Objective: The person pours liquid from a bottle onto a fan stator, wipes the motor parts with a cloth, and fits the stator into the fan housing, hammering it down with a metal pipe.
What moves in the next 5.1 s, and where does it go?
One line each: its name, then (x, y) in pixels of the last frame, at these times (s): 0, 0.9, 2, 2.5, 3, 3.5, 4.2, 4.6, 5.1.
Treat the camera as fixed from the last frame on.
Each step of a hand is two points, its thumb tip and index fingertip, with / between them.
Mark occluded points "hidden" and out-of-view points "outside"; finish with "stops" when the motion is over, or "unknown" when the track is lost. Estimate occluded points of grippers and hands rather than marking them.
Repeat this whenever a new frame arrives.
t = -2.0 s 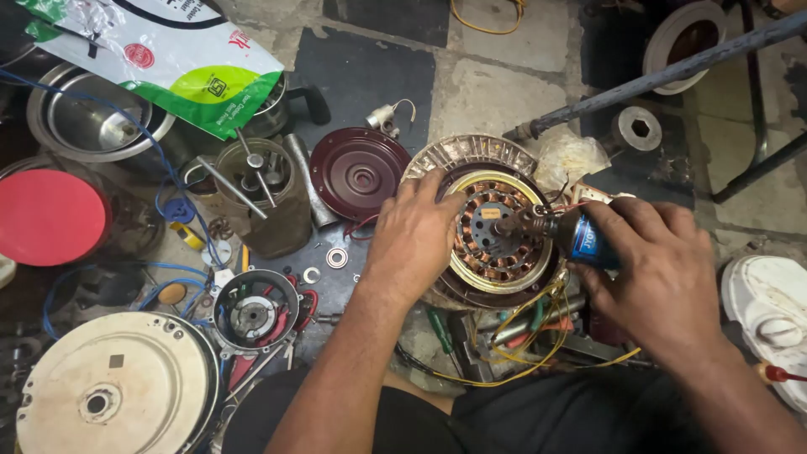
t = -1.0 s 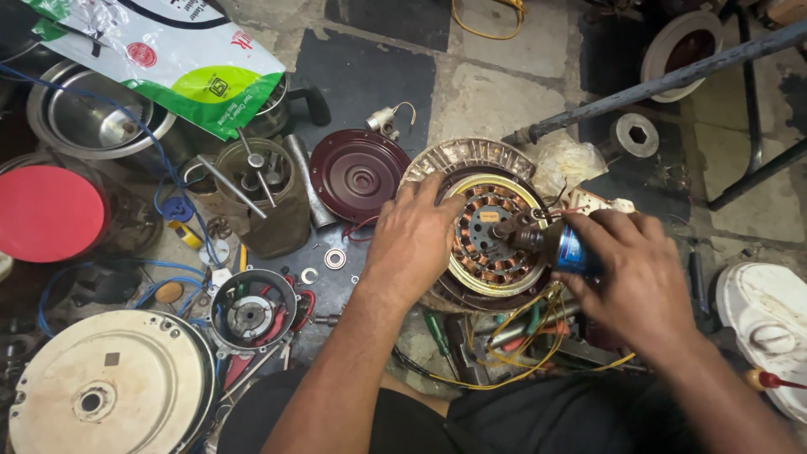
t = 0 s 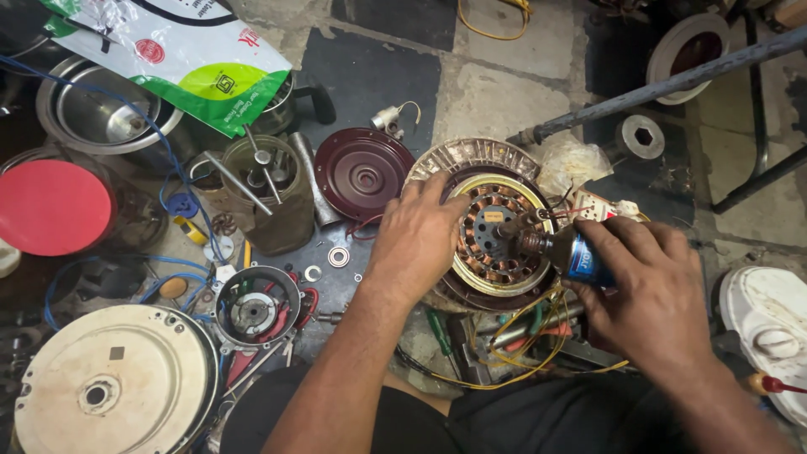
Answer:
brown bottle with blue label: (575, 255) (573, 264) (573, 263) (575, 262) (569, 257) (559, 253) (551, 265) (562, 260) (779, 313)
left hand: (452, 220)/(465, 199) (449, 220)/(459, 207) (450, 220)/(459, 206) (448, 222)/(459, 206) (448, 224)/(460, 206) (447, 222)/(460, 206) (450, 224)/(461, 209) (460, 221)/(471, 203) (484, 223)/(479, 180)
right hand: (581, 288)/(586, 217) (574, 295)/(578, 227) (579, 298)/(579, 228) (583, 297)/(579, 230) (592, 292)/(574, 228) (584, 289)/(559, 224) (564, 299)/(556, 237) (562, 293)/(576, 228) (740, 320)/outside

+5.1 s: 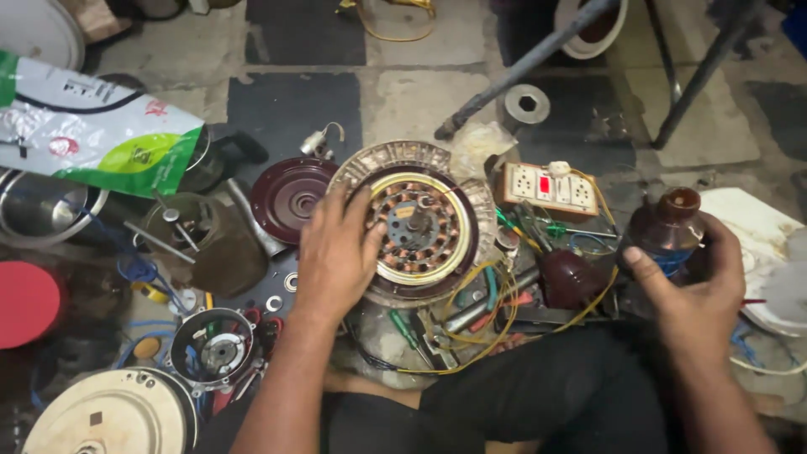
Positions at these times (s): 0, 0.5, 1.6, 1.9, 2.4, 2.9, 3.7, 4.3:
brown bottle with blue label: (664, 236) (464, 310) (505, 414) (477, 388) (470, 368) (529, 377) (508, 350) (500, 360)
crumpled whitish plastic rag: (482, 148) (482, 148) (540, 346) (515, 348) (521, 342) (551, 315) (566, 335) (530, 340)
left hand: (379, 225)/(364, 189) (499, 333)/(459, 280) (532, 430)/(507, 366) (498, 407)/(477, 347) (488, 385)/(459, 335) (561, 412)/(520, 328) (514, 379)/(486, 322) (509, 379)/(489, 327)
right hand: (632, 251)/(691, 222) (514, 251)/(511, 205) (568, 357)/(558, 321) (527, 360)/(507, 344) (569, 343)/(537, 322) (592, 314)/(577, 294) (569, 346)/(574, 300) (516, 349)/(521, 314)

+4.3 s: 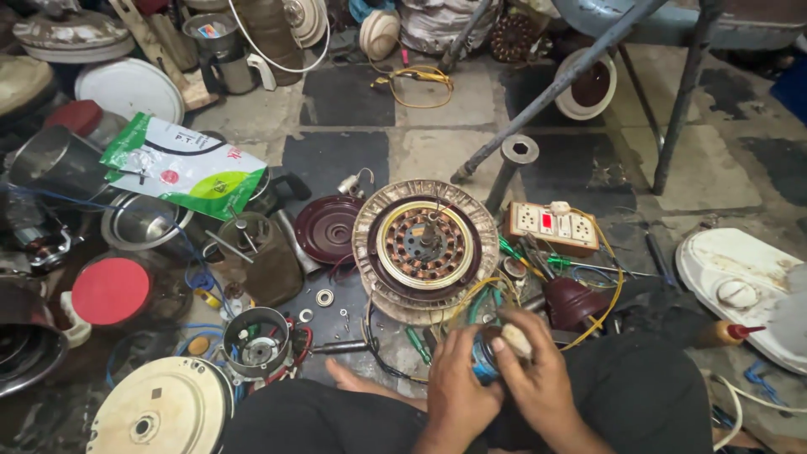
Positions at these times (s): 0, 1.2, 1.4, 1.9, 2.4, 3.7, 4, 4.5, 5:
brown bottle with blue label: (487, 353) (527, 316) (517, 313) (489, 290) (435, 271) (467, 309) (471, 307) (469, 317) (476, 314)
crumpled whitish plastic rag: (514, 339) (580, 302) (554, 297) (511, 253) (449, 249) (476, 272) (479, 275) (485, 283) (495, 283)
left hand: (496, 374)/(478, 325) (469, 300)/(441, 254) (518, 342)/(494, 270) (507, 319)/(485, 252) (468, 291)/(445, 240) (483, 298)/(468, 261) (491, 304)/(477, 269) (492, 321)/(484, 285) (503, 322)/(493, 284)
right hand: (499, 342)/(504, 313) (557, 303)/(560, 281) (530, 305)/(531, 280) (515, 263)/(506, 215) (465, 260)/(442, 224) (494, 286)/(477, 261) (524, 286)/(490, 267) (491, 249)/(484, 231) (529, 229)/(533, 207)

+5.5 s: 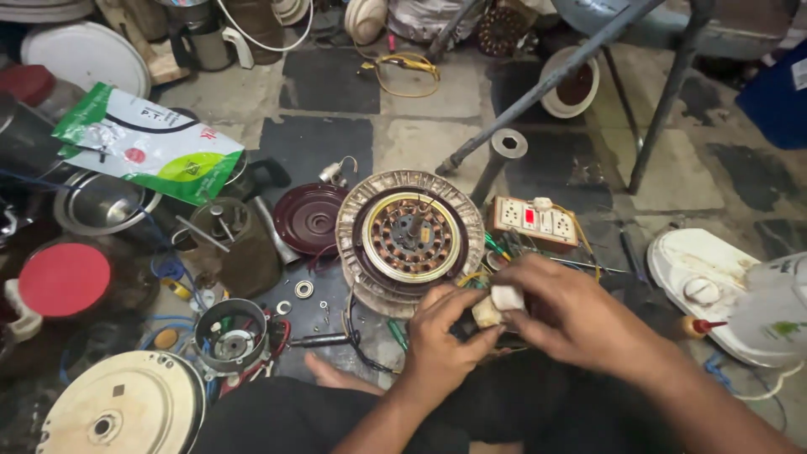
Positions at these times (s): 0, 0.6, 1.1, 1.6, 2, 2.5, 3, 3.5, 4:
brown bottle with blue label: (469, 325) (497, 347) (503, 334) (497, 324) (485, 327) (477, 328) (478, 335) (474, 321) (479, 333)
crumpled whitish plastic rag: (488, 313) (513, 326) (550, 320) (536, 309) (528, 313) (523, 311) (524, 325) (528, 304) (523, 316)
white bottle cap: (507, 298) (525, 320) (559, 318) hidden hidden hidden hidden (544, 296) hidden
left hand: (497, 329)/(481, 292) (514, 345)/(505, 308) (511, 377)/(501, 318) (504, 355)/(484, 297) (491, 365)/(479, 302) (487, 373)/(485, 324) (478, 377)/(486, 334) (481, 358)/(469, 295) (485, 377)/(482, 329)
right hand: (515, 321)/(498, 281) (510, 334)/(514, 295) (557, 309)/(541, 291) (551, 277)/(535, 279) (545, 281)/(512, 267) (529, 281)/(502, 260) (524, 289)/(490, 263) (524, 259)/(505, 269) (548, 311)/(526, 281)

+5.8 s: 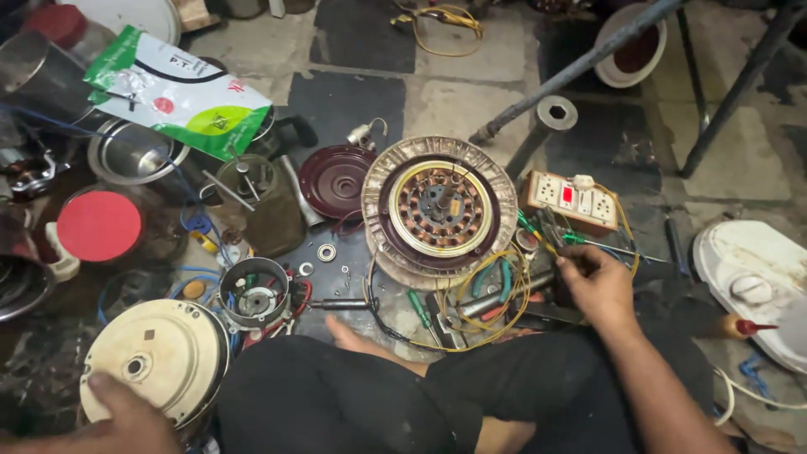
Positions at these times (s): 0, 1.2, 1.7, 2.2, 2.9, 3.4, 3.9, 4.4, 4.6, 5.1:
copper-wound fan stator in maroon housing: (440, 208) (440, 208) (440, 208) (449, 188) (452, 186) (447, 191) (450, 196) (449, 197) (448, 193) (450, 190)
steel ball bearing: (327, 252) hidden (484, 288) (520, 156) (506, 190) (512, 192) (514, 202) hidden hidden hidden
left hand: (107, 392)/(15, 436) (334, 230)/(318, 237) (482, 305)/(477, 287) (398, 158)/(398, 147) (409, 176)/(414, 156) (414, 217)/(429, 208) (417, 231)/(440, 217) (410, 243)/(419, 212) (420, 229)/(428, 205) (447, 253)/(437, 223)
right hand: (561, 262)/(565, 256) (546, 267)/(545, 259) (493, 301)/(479, 294) (540, 151)/(536, 154) (480, 207)/(470, 174) (488, 196)/(482, 179) (485, 194)/(480, 186) (489, 191)/(483, 183) stops

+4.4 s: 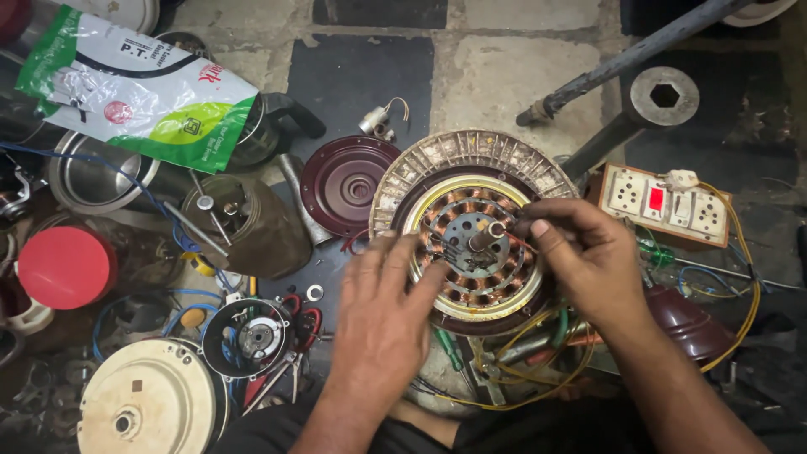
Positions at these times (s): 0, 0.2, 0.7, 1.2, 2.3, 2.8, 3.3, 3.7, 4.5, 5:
steel ball bearing: hidden hidden hidden (558, 262) (544, 249) (567, 274) (588, 297) (593, 311) (525, 376) hidden
left hand: (423, 306)/(435, 265) (436, 290)/(447, 256) (473, 330)/(460, 282) (454, 317)/(433, 273) (475, 327)/(416, 193) (464, 337)/(413, 188) (468, 331)/(431, 216) (478, 337)/(438, 209) (503, 448)/(518, 397) (369, 348)/(358, 307)
right hand: (537, 226)/(529, 210) (538, 229)/(532, 211) (539, 225)/(533, 207) (515, 250)/(511, 216) (486, 240)/(507, 223) (536, 316)/(550, 215) (533, 316)/(568, 216) (535, 325)/(573, 225) (527, 384)/(518, 338) (530, 350)/(532, 303)

